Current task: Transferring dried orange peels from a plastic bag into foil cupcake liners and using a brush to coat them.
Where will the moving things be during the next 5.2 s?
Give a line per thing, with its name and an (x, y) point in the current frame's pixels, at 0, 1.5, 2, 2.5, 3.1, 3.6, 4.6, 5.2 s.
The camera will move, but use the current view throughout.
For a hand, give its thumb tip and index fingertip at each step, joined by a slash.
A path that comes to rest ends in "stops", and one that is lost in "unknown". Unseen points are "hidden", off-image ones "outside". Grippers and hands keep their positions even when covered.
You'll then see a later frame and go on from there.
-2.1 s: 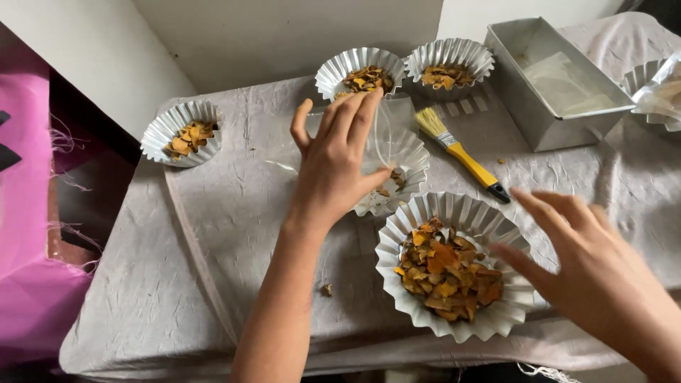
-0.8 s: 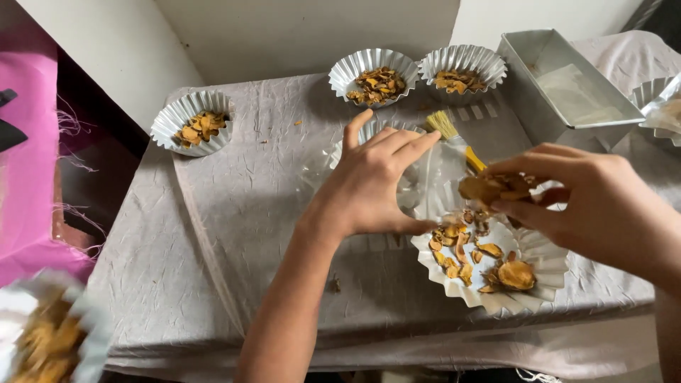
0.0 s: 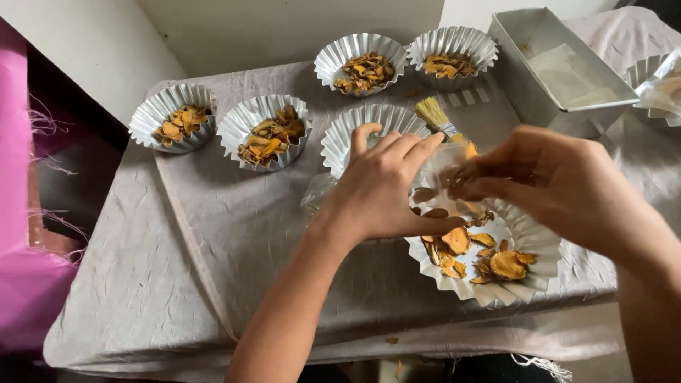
clear zip plastic bag: (431, 181) (430, 144) (449, 167) (453, 164) (459, 162) (457, 159) (454, 174) (459, 174)
bunch of dried orange peels: (479, 255) (479, 255) (479, 255) (479, 255) (479, 255) (450, 237) (540, 167) (524, 161)
left hand: (463, 233)/(438, 135) (481, 207)/(385, 78) (486, 215)/(445, 103) (483, 210)/(447, 107) (476, 217)/(446, 107) (475, 216)/(442, 101) (460, 227)/(460, 122) (478, 221)/(464, 121)
right hand: (473, 193)/(475, 170) (534, 176)/(497, 173) (517, 59)/(472, 149) (497, 99)/(461, 90) (527, 217)/(502, 202) (431, 260)/(423, 217) (554, 173)/(517, 159) (482, 188)/(477, 151)

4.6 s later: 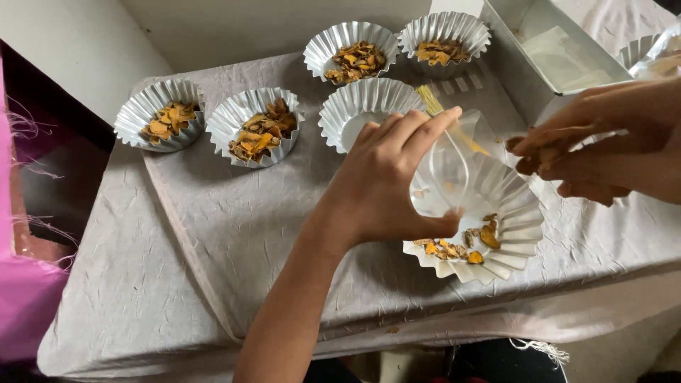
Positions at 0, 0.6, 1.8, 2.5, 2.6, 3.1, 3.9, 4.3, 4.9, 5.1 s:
clear zip plastic bag: (449, 165) (454, 164) (438, 128) (443, 133) (444, 133) (447, 141) (450, 138) stops
bunch of dried orange peels: (537, 154) (522, 149) (434, 148) (432, 154) (432, 154) (442, 162) hidden hidden hidden hidden
left hand: (457, 218)/(454, 110) (475, 211)/(458, 109) (462, 166)/(413, 84) (465, 172)/(419, 84) (464, 173)/(421, 85) (472, 192)/(435, 94) (471, 182)/(435, 94) (474, 188)/(436, 95) (473, 187)/(435, 96) (466, 189)/(434, 98)
right hand: (551, 159)/(513, 147) (478, 178)/(472, 140) (465, 243)/(449, 220) (420, 250)/(412, 241) (420, 247)/(413, 249) (527, 206)/(514, 185) (456, 220)/(459, 213) (435, 257)/(425, 248) (536, 141)/(530, 120) (511, 111)/(509, 85)

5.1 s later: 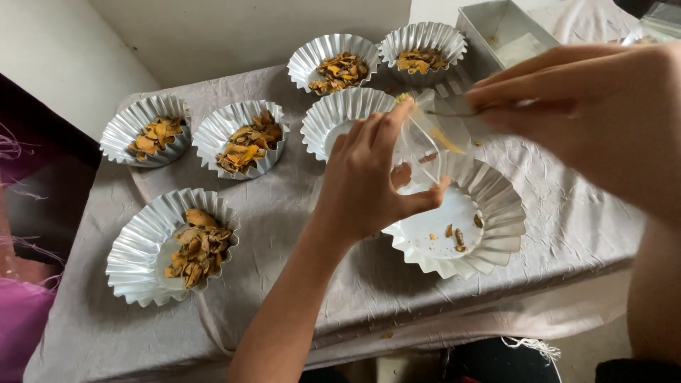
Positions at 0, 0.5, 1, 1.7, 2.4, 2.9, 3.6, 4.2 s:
clear zip plastic bag: (428, 144) (416, 140) (417, 140) (412, 151) (417, 151) (385, 165) (407, 103) (404, 112)
left hand: (443, 192)/(408, 107) (442, 174)/(397, 99) (448, 184)/(396, 96) (444, 167)/(391, 87) (470, 206)/(408, 94) (475, 219)/(425, 102) (393, 155)/(298, 60) (332, 147)/(308, 114)
right hand: (476, 118)/(472, 94) (441, 139)/(444, 137) (436, 157)/(436, 143) (423, 159)/(411, 153) (428, 152)/(442, 164) (430, 134)/(428, 150) (498, 114)/(476, 121) (456, 96)/(451, 87)

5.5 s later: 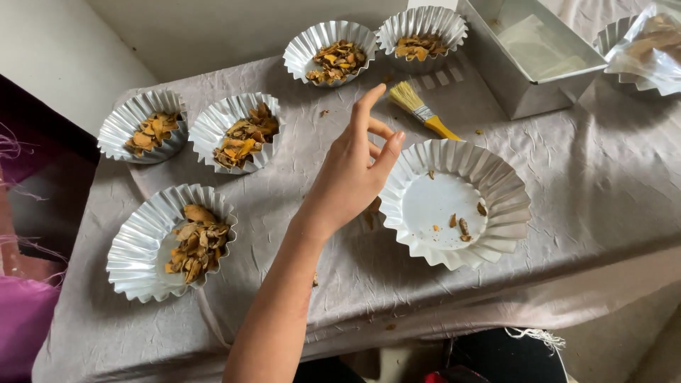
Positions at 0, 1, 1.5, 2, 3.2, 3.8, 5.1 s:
large fluted foil tin: (454, 203) (454, 203) (454, 203) (454, 203) (409, 251) (388, 243) (388, 243)
small fluted foil tin of peels: (236, 133) (236, 133) (236, 133) (236, 130) (341, 139) (379, 126) (381, 116)
yellow-handled paintbrush: (428, 116) (428, 116) (428, 116) (428, 116) (428, 116) (428, 116) (455, 38)
left hand: (401, 138)/(385, 89) (397, 148)/(390, 103) (314, 124)/(300, 106) (301, 155)/(272, 136) (319, 185)/(351, 181) (360, 128)/(362, 120) (355, 120)/(356, 105)

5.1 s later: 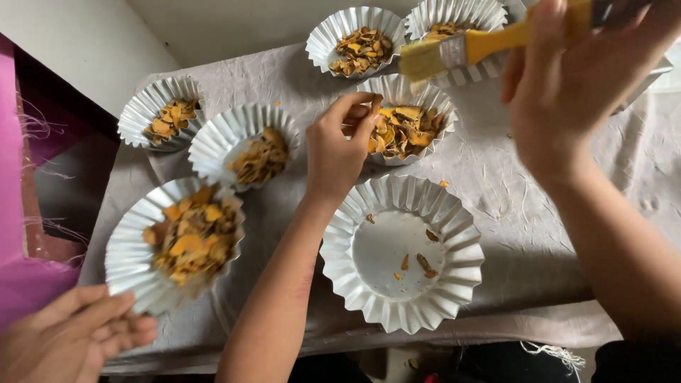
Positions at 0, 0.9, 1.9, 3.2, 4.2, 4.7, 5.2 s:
yellow-handled paintbrush: (505, 38) (502, 83) (506, 90) (558, 49) (530, 33) (478, 83) (477, 88)
long orange peel strip: (375, 104) hidden (381, 117) (413, 284) stops
left hand: (376, 117)/(378, 100) (385, 139)/(375, 76) (403, 124)/(382, 84) (391, 131)/(403, 102) (402, 134)/(376, 167) (375, 113)/(375, 106) (364, 118)/(363, 94)
right hand: outside (550, 44)/(563, 25) (555, 24)/(564, 20) outside (544, 15)/(553, 7) (493, 51)/(491, 72) (506, 65)/(485, 87)

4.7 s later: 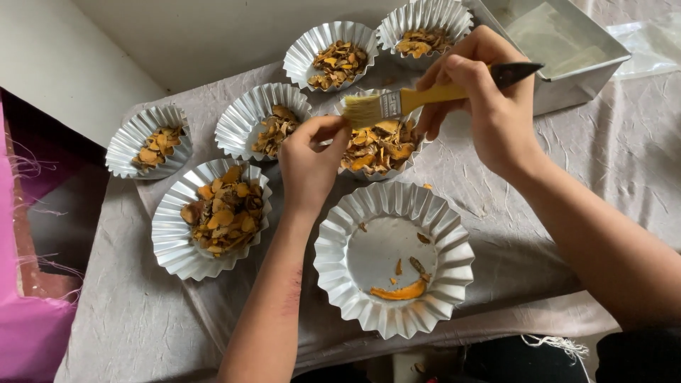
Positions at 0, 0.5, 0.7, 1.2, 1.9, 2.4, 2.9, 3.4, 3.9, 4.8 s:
yellow-handled paintbrush: (438, 94) (438, 99) (434, 102) (439, 105) (449, 76) (504, 53) (483, 74) (452, 94) (449, 90) (459, 125)
half-round orange peel slice: hidden (347, 107) (342, 100) (345, 105) (348, 112) (372, 189) (377, 263) stops
left hand: (349, 128)/(349, 120) (339, 134)/(337, 110) (333, 135)/(332, 105) (348, 131)/(333, 107) (347, 127)/(345, 113) (370, 184)/(376, 174) (376, 145)/(361, 171) (343, 127)/(347, 114) (346, 129)/(340, 104) (343, 120)/(333, 110)
right hand: (448, 63)/(451, 82) (463, 75)/(446, 97) (460, 76)/(442, 98) (465, 78)/(445, 101) (483, 55)/(463, 75) (554, 21)/(531, 44) (520, 40)/(494, 63) (477, 73)/(462, 92) (481, 66)/(462, 88) (492, 69)/(488, 87)

